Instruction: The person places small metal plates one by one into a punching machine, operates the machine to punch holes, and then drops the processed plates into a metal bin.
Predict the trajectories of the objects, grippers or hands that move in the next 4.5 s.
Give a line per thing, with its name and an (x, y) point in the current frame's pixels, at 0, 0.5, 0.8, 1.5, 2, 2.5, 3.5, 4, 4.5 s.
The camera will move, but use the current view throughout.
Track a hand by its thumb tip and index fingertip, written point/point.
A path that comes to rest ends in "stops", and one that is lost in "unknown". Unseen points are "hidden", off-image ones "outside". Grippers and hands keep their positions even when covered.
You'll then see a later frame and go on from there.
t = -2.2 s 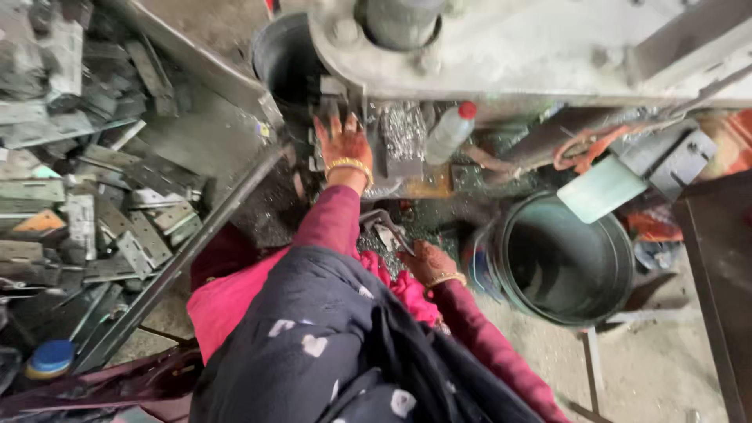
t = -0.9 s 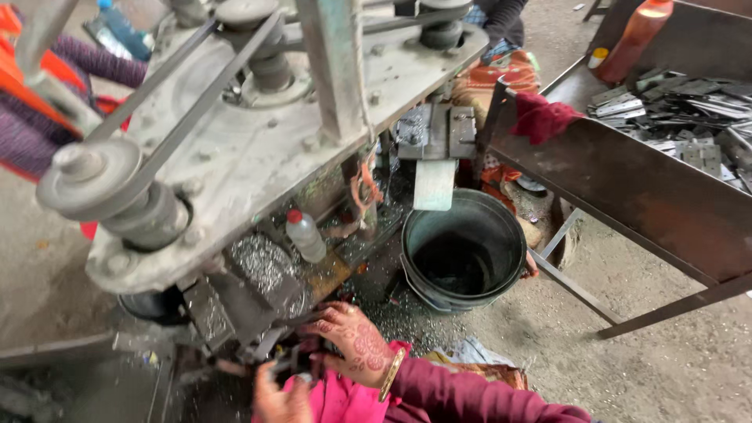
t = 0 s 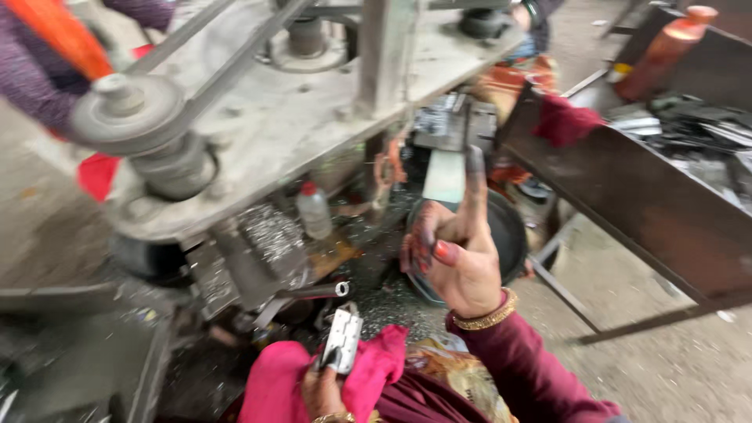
bent metal lever handle: (305, 293) (305, 293) (305, 293) (305, 293) (305, 293) (305, 293) (313, 295) (337, 309) (340, 305)
small metal hinge plate: (341, 341) (351, 345) (354, 340) (380, 333) (380, 329) (321, 318) (259, 265) (250, 247) (255, 253)
left hand: (335, 358)/(335, 348) (340, 358)/(340, 349) (341, 355)/(343, 346) (373, 348)/(375, 333) (374, 342)/(376, 330) (312, 327)/(317, 313) (274, 276)/(267, 271) (264, 264)/(262, 255) (271, 272)/(265, 261)
right hand: (438, 252)/(469, 163) (392, 269)/(393, 230) (382, 317)/(370, 276) (333, 311)/(314, 261) (371, 331)/(347, 298) (303, 221)/(300, 193) (338, 298)/(341, 283) (356, 332)/(357, 324) (363, 326)/(370, 316)

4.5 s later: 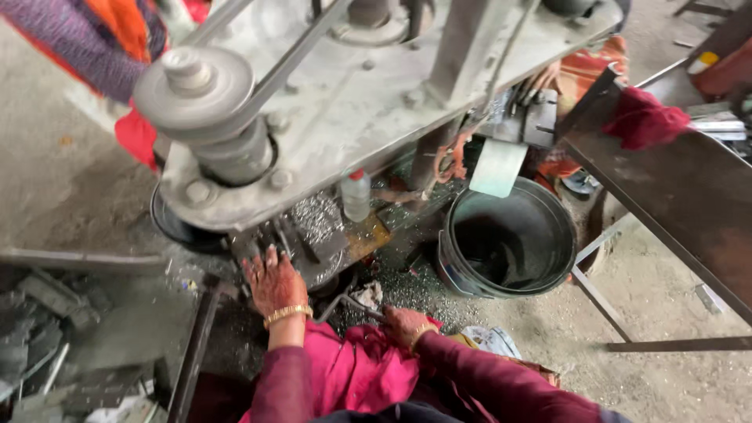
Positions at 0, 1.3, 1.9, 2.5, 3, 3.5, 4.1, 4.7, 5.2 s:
bent metal lever handle: (360, 307) (344, 324) (360, 307) (360, 307) (360, 307) (360, 307) (342, 299) (367, 315) (363, 320)
small metal hinge plate: hidden (96, 401) (129, 402) (106, 377) (313, 347) (325, 331) (277, 264) (279, 253) (272, 253)
left hand: (287, 266)/(280, 253) (137, 371)/(107, 381) (282, 267)/(267, 252) (242, 294)/(219, 278) (298, 384)/(297, 352) (310, 363)/(309, 334) (298, 282)/(289, 275) (291, 273)/(284, 264) (288, 266)/(283, 259)
right hand: (379, 327)/(386, 316) (382, 309)/(384, 285) (496, 241)/(544, 215) (567, 223)/(641, 202) (347, 356)/(339, 316) (355, 333)/(357, 298) (367, 298)/(369, 289) (384, 328)/(389, 315) (382, 336)/(386, 315)

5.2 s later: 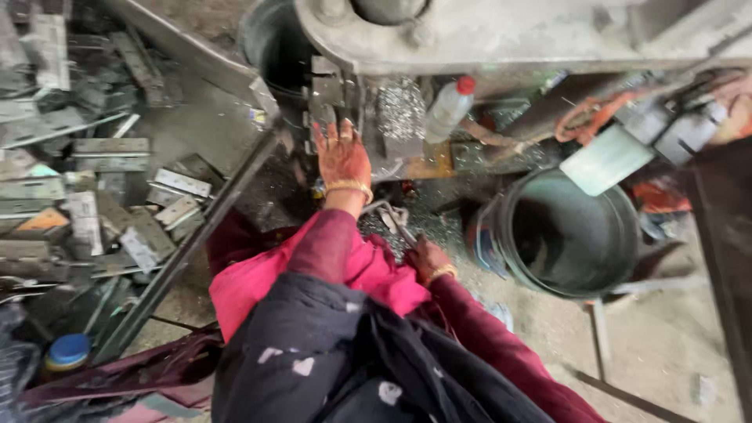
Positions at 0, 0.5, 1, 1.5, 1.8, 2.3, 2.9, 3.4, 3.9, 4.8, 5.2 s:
bent metal lever handle: (399, 224) (404, 221) (395, 210) (412, 204) (403, 203) (398, 198) (405, 196) (399, 218) (412, 210) (399, 203) (413, 177)
small metal hinge plate: (350, 118) (351, 116) (355, 121) (394, 119) (364, 138) (357, 127) (354, 103) (348, 104) (356, 96) hidden hidden
small metal hinge plate: (181, 187) (181, 187) (181, 187) (181, 187) (181, 187) (181, 187) (181, 187) (181, 187) (181, 187) (241, 178) (328, 206)
left hand: (360, 137)/(356, 130) (358, 136)/(358, 127) (366, 153)/(355, 135) (414, 140)/(408, 124) (368, 173)/(371, 155) (364, 156)/(361, 152) (361, 139)/(359, 132) (358, 127)/(353, 116) (370, 126)/(368, 104) (255, 183)/(249, 166) (323, 201)/(328, 184)
right hand: (410, 246)/(422, 230) (411, 248)/(418, 234) (412, 239)/(425, 218) (407, 225)/(420, 208) (407, 225)/(419, 203) (412, 222)/(422, 203) (417, 229)/(430, 221) (409, 237)/(423, 229) (417, 240)/(428, 230) (399, 226)/(415, 202) (360, 208)/(359, 184)

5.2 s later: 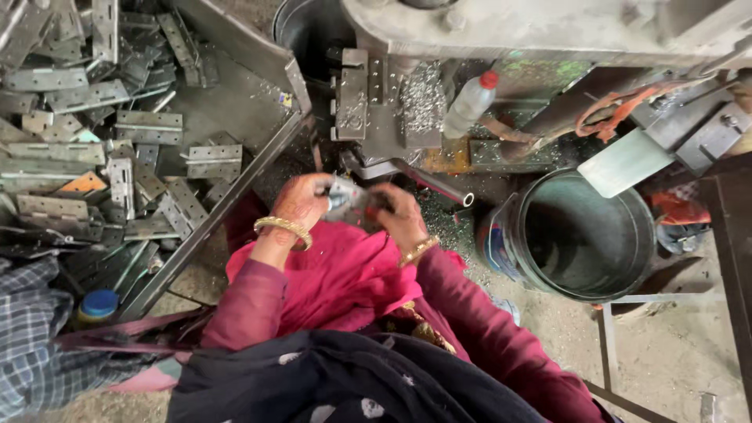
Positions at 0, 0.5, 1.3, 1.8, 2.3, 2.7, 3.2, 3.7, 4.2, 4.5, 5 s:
bent metal lever handle: (427, 180) (421, 202) (423, 220) (421, 217) (417, 225) (414, 198) (418, 201) (418, 218) (418, 219) (417, 222) (415, 228)
small metal hinge plate: (347, 196) (381, 129) (385, 123) (379, 106) (381, 102) (393, 156) (386, 136) (387, 120) (383, 120) stops
left hand: (339, 196)/(344, 181) (390, 164)/(388, 153) (386, 149)/(383, 139) (382, 138)/(381, 127) (388, 123)/(387, 108) (384, 183)/(384, 167) (393, 172)/(391, 157) (385, 150)/(381, 143) (386, 150)/(385, 139) (390, 140)/(388, 128) (385, 147)/(385, 137)
right hand: (373, 206)/(374, 184) (440, 223)/(447, 207) (427, 239)/(441, 235) (425, 244)/(437, 243) (423, 244)/(435, 239) (434, 226)/(437, 201) (435, 231)/(440, 206) (436, 241)/(442, 226) (432, 245)/(441, 233) (428, 237)/(439, 231) (424, 249)/(434, 242)

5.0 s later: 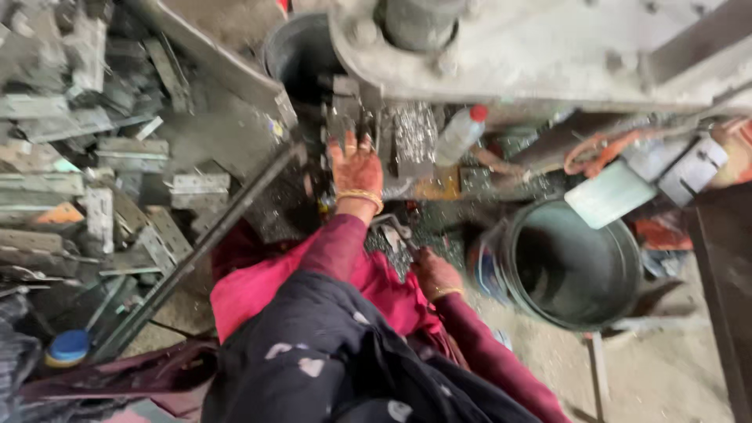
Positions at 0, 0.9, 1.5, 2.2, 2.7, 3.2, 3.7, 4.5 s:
bent metal lever handle: (403, 236) (414, 233) (418, 229) (405, 232) (408, 213) (411, 225) (405, 236) (408, 211)
small metal hinge plate: (365, 129) (316, 127) hidden hidden hidden hidden hidden hidden
small metal hinge plate: (200, 190) (200, 190) (171, 182) (380, 169) (372, 136) (370, 122) (369, 123) (390, 166)
left hand: (373, 155)/(373, 145) (330, 155)/(328, 140) (216, 196)/(197, 169) (368, 166)/(368, 160) (378, 170)/(372, 165) (373, 153)/(370, 142) (373, 143)/(372, 127) (376, 180)/(375, 167)
right hand: (412, 258)/(422, 250) (421, 261)/(433, 253) (422, 251)/(434, 242) (413, 251)/(425, 232) (426, 240)/(433, 228) (417, 254)/(426, 248) (411, 257)/(423, 253) (418, 240)/(433, 216)

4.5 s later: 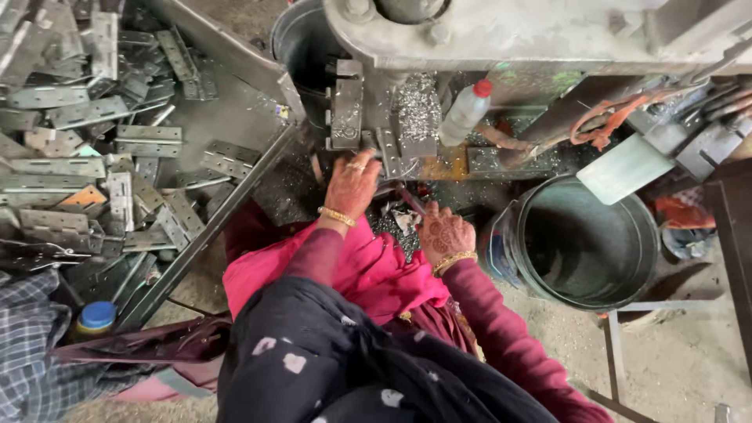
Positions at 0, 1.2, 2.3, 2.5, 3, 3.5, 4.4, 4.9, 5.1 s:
bent metal lever handle: (409, 200) (416, 225) (416, 234) (422, 225) (419, 228) (410, 225) (412, 227) stops
small metal hinge plate: (385, 153) (369, 124) (367, 110) (314, 123) hidden hidden hidden hidden hidden
small metal hinge plate: (229, 160) (229, 160) (229, 160) (229, 160) (239, 154) (290, 115) (373, 145) (359, 130) (374, 144)
left hand: (376, 170)/(375, 158) (377, 153)/(376, 143) (379, 132)/(375, 119) (326, 142)/(326, 125) (242, 156)/(238, 155) (282, 137)/(281, 125) (361, 170)/(371, 150) (361, 148)/(366, 131) (392, 183)/(388, 160)
right hand: (419, 228)/(433, 204) (420, 250)/(433, 240) (420, 256)/(427, 250) (424, 254)/(434, 243) (423, 249)/(436, 243) (418, 251)/(429, 246) (417, 251)/(429, 245) (419, 255)/(432, 251) (420, 250)/(436, 234)

